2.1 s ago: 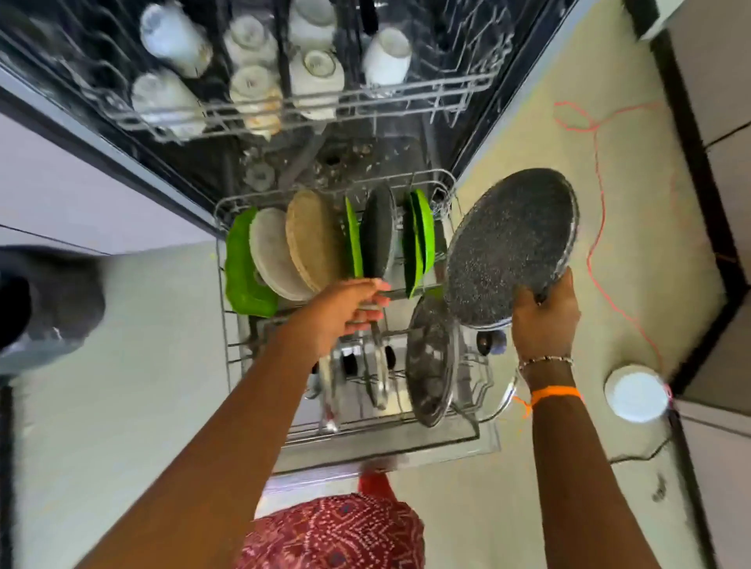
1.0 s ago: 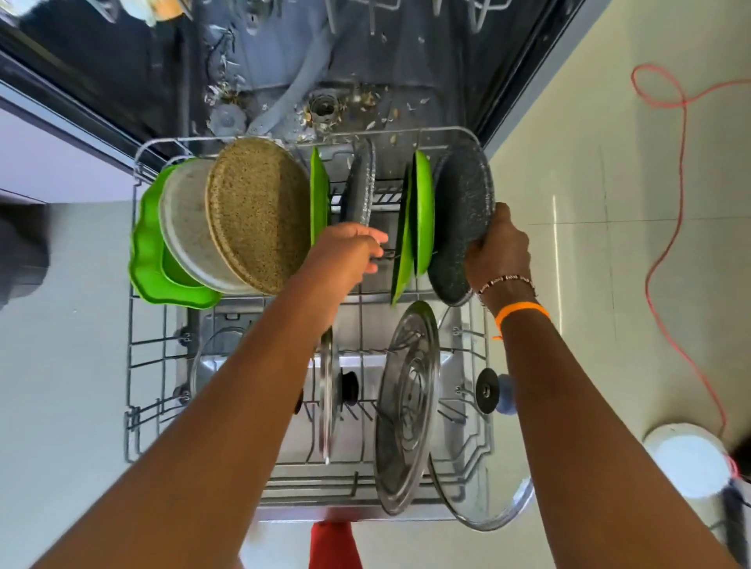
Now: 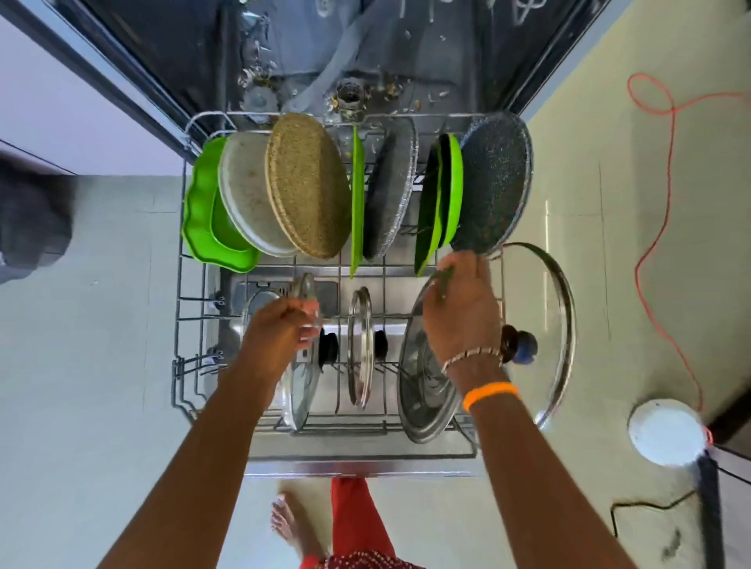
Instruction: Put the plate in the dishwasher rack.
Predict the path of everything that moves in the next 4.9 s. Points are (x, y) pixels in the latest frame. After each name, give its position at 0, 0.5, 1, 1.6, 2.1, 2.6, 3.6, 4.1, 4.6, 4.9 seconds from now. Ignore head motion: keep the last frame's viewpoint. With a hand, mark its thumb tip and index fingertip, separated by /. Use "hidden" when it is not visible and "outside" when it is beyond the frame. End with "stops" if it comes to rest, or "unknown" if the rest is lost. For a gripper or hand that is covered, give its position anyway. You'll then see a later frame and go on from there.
grey wire dishwasher plate rack: (340, 282) (340, 282) (339, 289) (339, 269) (344, 184) (341, 116) (340, 77) (344, 77) (333, 91) (334, 93)
left hand: (306, 317)/(318, 307) (221, 473)/(230, 474) (250, 465)/(253, 446) (267, 426)/(265, 425) (285, 329)/(265, 310) (301, 255)/(271, 236) (275, 157)/(272, 165) (276, 158)/(267, 157) (300, 214)/(288, 202) (286, 208)/(288, 192)
right hand: (440, 281)/(446, 261) (360, 515)/(348, 510) (375, 450)/(368, 437) (367, 425)/(369, 397) (373, 323)/(369, 313) (380, 228)/(369, 219) (370, 161)/(362, 155) (374, 161)/(365, 175) (361, 162)/(360, 171) (424, 215)/(419, 202)

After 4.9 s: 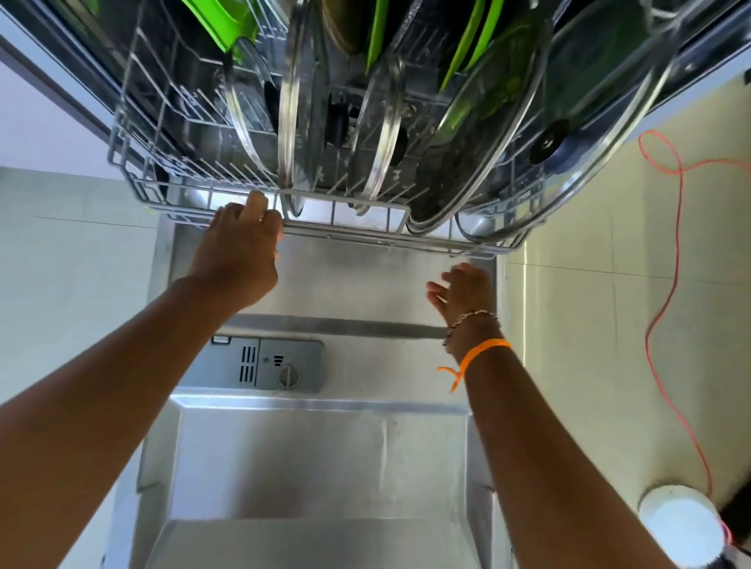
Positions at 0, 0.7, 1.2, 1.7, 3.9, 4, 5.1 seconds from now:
grey wire dishwasher plate rack: (340, 103) (340, 98) (350, 97) (366, 112) (373, 132) (376, 141) (368, 161)
large glass lid with blue knob: (554, 138) (554, 138) (554, 138) (554, 138) (554, 138) (554, 138) (544, 116)
left hand: (266, 249)/(271, 226) (265, 267)/(266, 228) (282, 258)/(276, 207) (333, 282)/(343, 233) unknown
right hand: (451, 271)/(445, 254) (442, 233)/(429, 228) (441, 226)/(432, 226) (518, 246)/(525, 242) (510, 232)/(507, 252) (531, 224)/(528, 241) (566, 143)/(564, 140)

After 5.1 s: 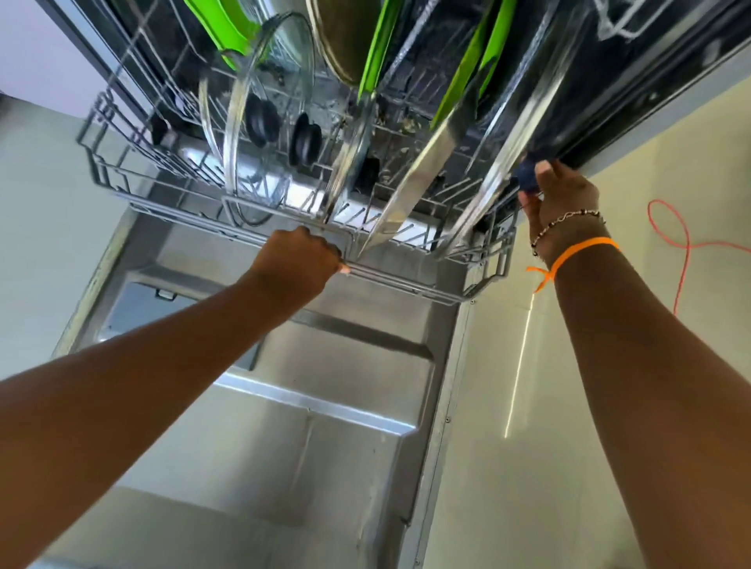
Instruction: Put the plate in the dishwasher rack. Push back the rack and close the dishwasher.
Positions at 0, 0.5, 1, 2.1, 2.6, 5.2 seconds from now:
grey wire dishwasher plate rack: (334, 141) (331, 139) (331, 140) (342, 101) (351, 96) hidden
stainless steel dishwasher door: (258, 405) (258, 405) (258, 405) (258, 405) (258, 405) (218, 466)
large glass lid with blue knob: (519, 135) (523, 130) (521, 131) (527, 91) (519, 52) (519, 52)
left hand: (326, 250)/(333, 241) (329, 254)/(334, 240) (330, 254)/(333, 238) (360, 259)/(358, 182) (350, 269)/(359, 173) outside
right hand: (537, 165)/(531, 158) (533, 198)/(537, 179) (471, 279)/(484, 274) (522, 155)/(548, 109) (443, 280)/(441, 209) outside

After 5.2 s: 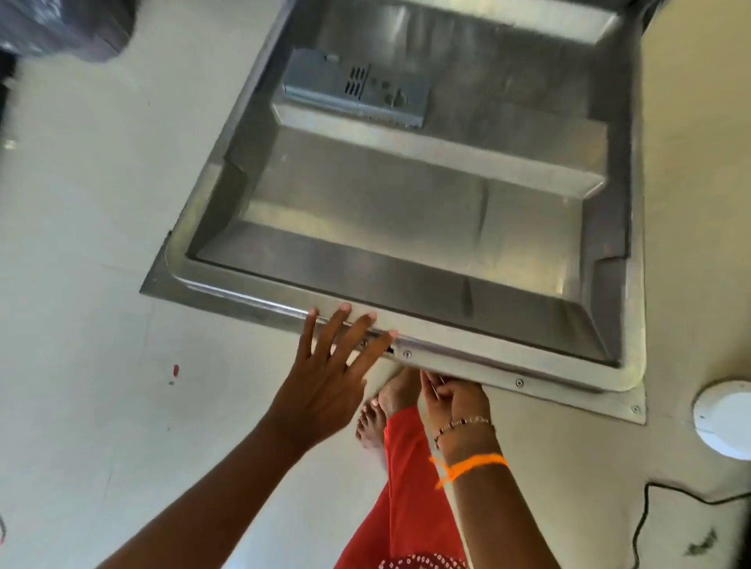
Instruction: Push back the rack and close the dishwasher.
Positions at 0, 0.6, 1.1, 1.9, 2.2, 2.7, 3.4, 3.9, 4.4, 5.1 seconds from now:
stainless steel dishwasher door: (428, 194) outside hidden hidden hidden hidden hidden hidden hidden hidden
left hand: (352, 376)/(384, 324) outside unknown
right hand: (420, 356)/(440, 367) outside unknown

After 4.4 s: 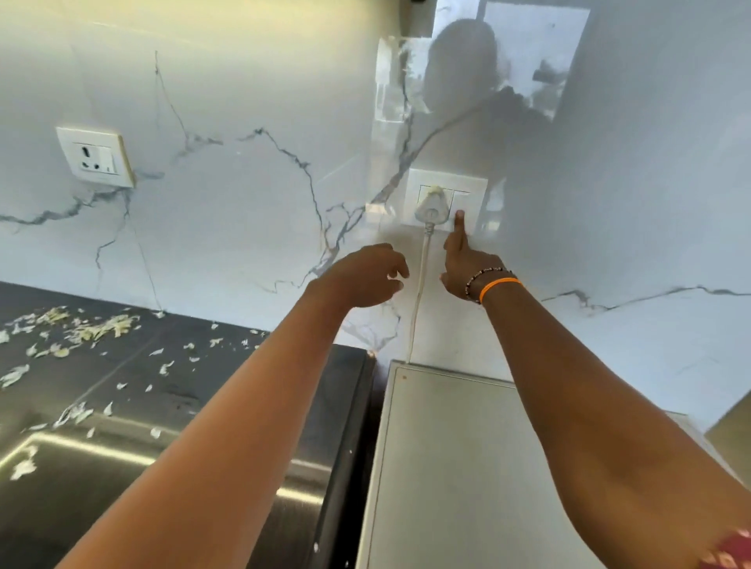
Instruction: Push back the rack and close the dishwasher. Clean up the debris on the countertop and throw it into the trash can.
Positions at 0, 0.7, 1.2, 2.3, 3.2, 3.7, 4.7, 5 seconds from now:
left hand: (401, 277)/(405, 269) (379, 331)/(388, 325) outside outside outside unknown
right hand: (453, 274)/(461, 212) (421, 327)/(410, 330) outside outside outside outside outside (128, 557)/(173, 489)

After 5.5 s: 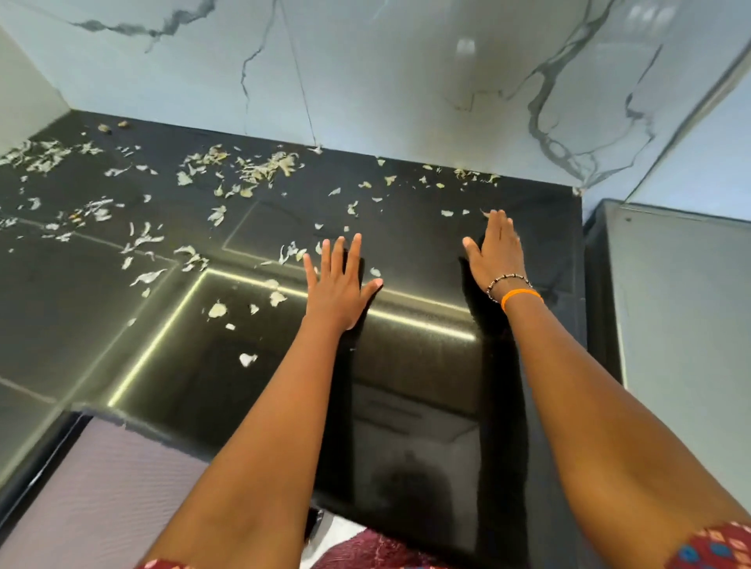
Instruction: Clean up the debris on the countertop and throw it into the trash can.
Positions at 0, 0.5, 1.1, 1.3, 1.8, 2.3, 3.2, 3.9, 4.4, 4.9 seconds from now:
bunch of pale garlic peel scraps: (428, 184) (432, 183) (396, 188) (389, 191) (368, 199) (341, 227) (328, 239) stops
left hand: (379, 276)/(355, 233) (390, 237)/(371, 207) (389, 237)/(371, 209) (389, 238)/(371, 210) (387, 238)/(370, 209) (309, 227)/(321, 220) (143, 297)/(160, 284) (32, 319)/(55, 310) (41, 312)/(55, 302) (170, 267)/(182, 256)
right hand: (469, 240)/(496, 212) (483, 178)/(488, 179) (421, 191)/(428, 178) (433, 176)/(445, 168) (381, 186)/(377, 180) (355, 192)/(343, 192) (234, 291)/(244, 248) (75, 424)/(77, 375) (86, 336)/(85, 297) (257, 255)/(289, 224)

